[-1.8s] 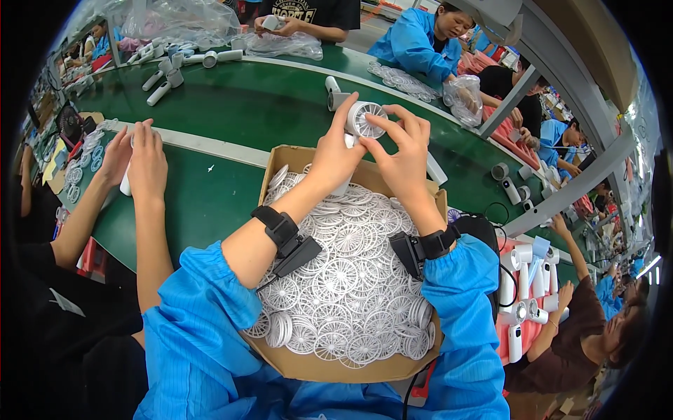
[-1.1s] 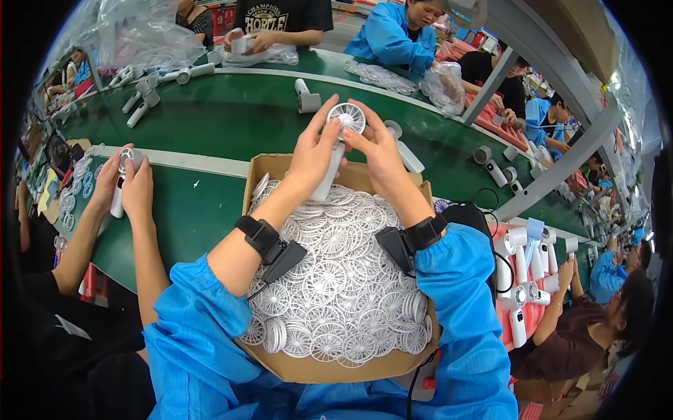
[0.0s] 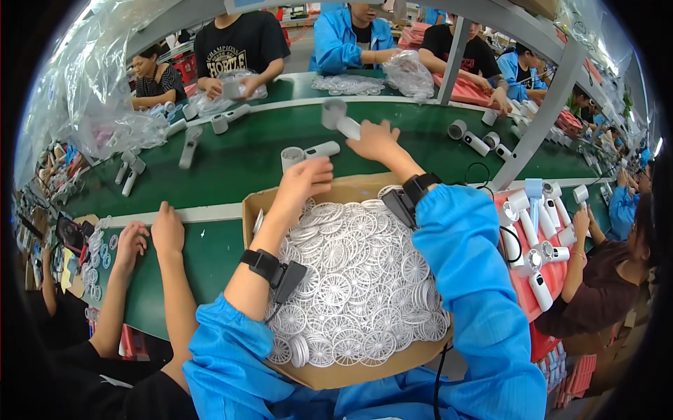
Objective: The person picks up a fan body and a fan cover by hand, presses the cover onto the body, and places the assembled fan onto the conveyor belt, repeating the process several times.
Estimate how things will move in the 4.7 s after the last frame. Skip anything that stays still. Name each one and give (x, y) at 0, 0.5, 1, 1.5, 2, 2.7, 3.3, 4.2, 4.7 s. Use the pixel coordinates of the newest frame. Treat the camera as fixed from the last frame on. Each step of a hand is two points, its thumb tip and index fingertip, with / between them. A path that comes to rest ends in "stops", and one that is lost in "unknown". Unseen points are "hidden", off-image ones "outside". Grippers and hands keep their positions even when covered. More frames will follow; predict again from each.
white handheld fan body: (343, 120) (291, 176) (282, 176) (284, 173) (270, 176) (268, 171) (300, 163) (298, 174) (310, 175)
round white spoked fan cover: hidden hidden hidden hidden hidden (297, 191) (324, 151) (327, 140) (316, 149)
left hand: (318, 159)/(324, 154) (311, 151)/(290, 139) (298, 147)/(281, 145) (294, 153)/(263, 145) (275, 158)/(241, 147) (251, 154)/(227, 154) (315, 160)/(257, 121) (313, 158)/(273, 130) (317, 170)/(289, 128)
right hand: (351, 144)/(361, 133) (331, 244)/(322, 224) (335, 216)/(336, 208) (327, 181)/(328, 181) (321, 222)/(310, 212) (297, 190)/(295, 189) (325, 153)/(323, 144) (327, 161)/(325, 136) (316, 171)/(315, 147)

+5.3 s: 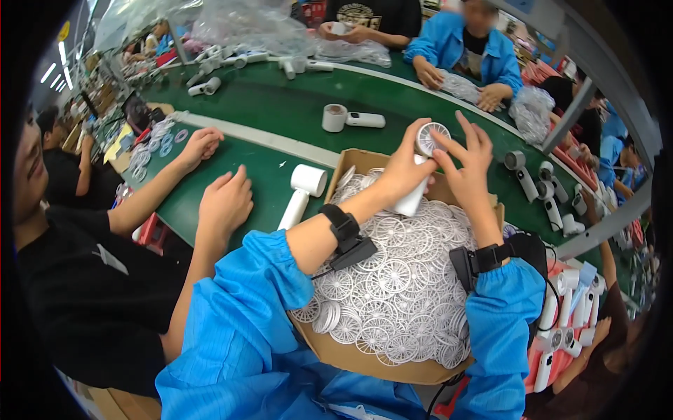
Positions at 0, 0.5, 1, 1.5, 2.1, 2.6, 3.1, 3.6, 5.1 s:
white handheld fan body: (422, 168) (415, 163) (412, 126) (426, 144) stops
white handheld fan body: (301, 195) (301, 195) (301, 195) (307, 174) (390, 125) (398, 129) (406, 133) (410, 137) (412, 157)
round white spoked fan cover: (433, 139) (432, 135) (409, 107) hidden hidden hidden hidden hidden hidden
left hand: (437, 166)/(428, 123) (426, 140)/(421, 115) (392, 112)/(381, 96) (313, 200)/(295, 155) (406, 120)/(368, 90) (419, 137)/(388, 91) (428, 140)/(391, 86) (433, 146)/(393, 89) (423, 159)/(411, 112)
right hand: (428, 148)/(435, 122) (439, 128)/(432, 118) (432, 133)/(422, 134) (406, 189)/(404, 179) (407, 194)/(404, 187) (439, 145)/(438, 138) (445, 145)/(456, 134) (440, 151)/(450, 126) (425, 159)/(428, 133)

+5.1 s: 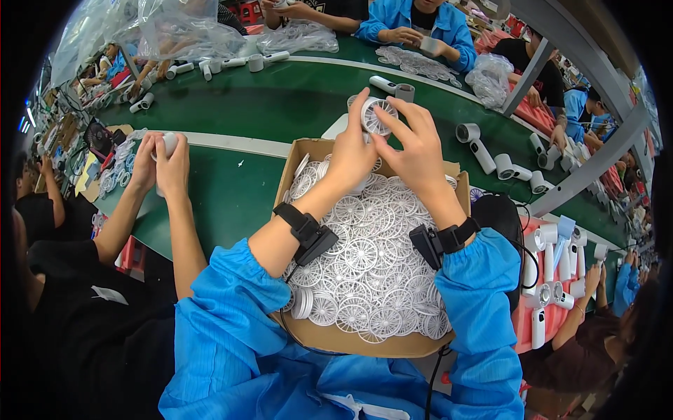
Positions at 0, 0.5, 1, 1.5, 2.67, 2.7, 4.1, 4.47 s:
white handheld fan body: (368, 136) (369, 141) (381, 149) (370, 134) (348, 104) stops
white handheld fan body: (475, 146) (475, 146) (475, 146) (475, 146) (475, 146) (475, 146) (405, 112) (297, 115)
round white spoked fan cover: (381, 117) (382, 119) (395, 121) (370, 101) hidden hidden hidden hidden
left hand: (380, 137)/(363, 93) (376, 139)/(365, 94) (391, 131)/(386, 98) (380, 111)/(372, 96) (374, 156)/(376, 148) (374, 157)/(375, 148) (395, 132)/(397, 134) (358, 112)/(340, 100)
right hand: (380, 137)/(379, 111) (383, 138)/(381, 114) (391, 128)/(391, 103) (387, 125)/(385, 114) (401, 142)/(398, 143) (403, 140)/(401, 141) (431, 109)/(445, 101) (359, 201)/(356, 186)

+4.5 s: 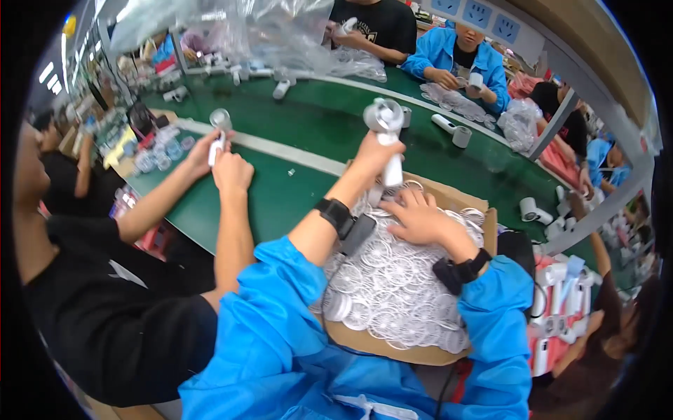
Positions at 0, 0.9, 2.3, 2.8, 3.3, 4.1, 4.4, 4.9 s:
white handheld fan body: (388, 140) (451, 161) (465, 163) (464, 164) (459, 169) (426, 135) (409, 137) (409, 137)
white handheld fan body: (534, 212) (534, 212) (534, 212) (534, 212) (534, 212) (500, 191) (497, 172) (403, 156)
left hand: (402, 142)/(385, 129) (419, 157)/(390, 116) (429, 159)/(404, 117) (433, 169)/(418, 126) (433, 159)/(424, 127) (396, 143)/(379, 133) (428, 160)/(429, 156) (412, 151)/(409, 152)
right hand: (393, 220)/(392, 207) (442, 151)/(437, 148) (428, 163)/(437, 143) (428, 168)/(436, 150) (435, 156)/(432, 140) (511, 193)/(511, 187) (494, 173)/(498, 166) (409, 212)/(407, 201)

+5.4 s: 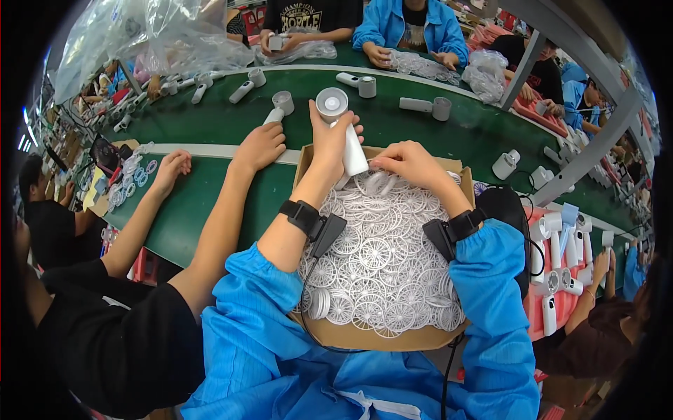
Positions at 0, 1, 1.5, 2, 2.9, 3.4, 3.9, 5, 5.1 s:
white handheld fan body: (342, 129) (373, 118) (370, 117) (385, 139) (386, 147) (385, 143) (297, 116) stops
white handheld fan body: (542, 176) (542, 176) (542, 176) (542, 176) (542, 176) (542, 176) (518, 171) (324, 116) (333, 113)
round white spoked fan cover: (379, 181) (393, 121) (393, 114) (392, 116) (392, 118) (379, 111) hidden hidden hidden
round white spoked fan cover: hidden hidden hidden hidden hidden hidden hidden (367, 158) (377, 126)
left hand: (352, 115)/(319, 101) (384, 122)/(340, 76) (382, 121)/(331, 78) (392, 133)/(366, 89) (396, 144)/(384, 100) (386, 129)/(371, 105) (376, 129)/(370, 113) (339, 95)/(291, 93) (346, 97)/(298, 87)
right hand: (377, 170)/(374, 162) (403, 119)/(406, 104) (394, 134)/(395, 109) (391, 137)/(392, 109) (393, 133)/(395, 107) (397, 113)/(389, 99) (516, 178)/(514, 162) (374, 153)/(376, 143) (378, 137)/(380, 128)

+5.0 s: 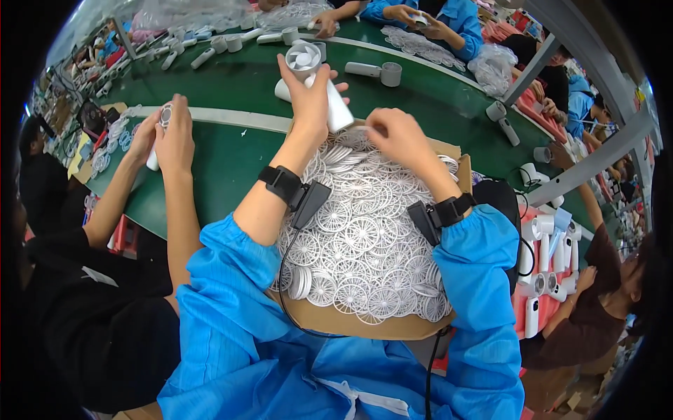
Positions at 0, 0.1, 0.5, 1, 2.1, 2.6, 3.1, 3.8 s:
white handheld fan body: (319, 84) (329, 81) (362, 78) (374, 94) (382, 121) (384, 121) (397, 92) (397, 92)
white handheld fan body: (534, 175) (534, 175) (534, 175) (534, 175) (534, 175) (534, 175) (509, 166) (344, 87)
round white spoked fan cover: (361, 136) (376, 105) (391, 88) (408, 88) (398, 92) (394, 96) hidden hidden
left hand: (338, 67)/(288, 62) (346, 69)/(296, 55) (382, 92)/(327, 39) (387, 99)/(349, 51) (394, 118)/(388, 78) (390, 101)/(383, 75) (374, 125)/(374, 111) (364, 80)/(336, 60)
right hand: (369, 132)/(372, 123) (375, 116)/(378, 107) (393, 103)/(414, 83) (398, 104)/(410, 79) (392, 107)/(401, 78) (407, 95)/(402, 76) (500, 171)/(507, 150) (379, 151)/(372, 136)

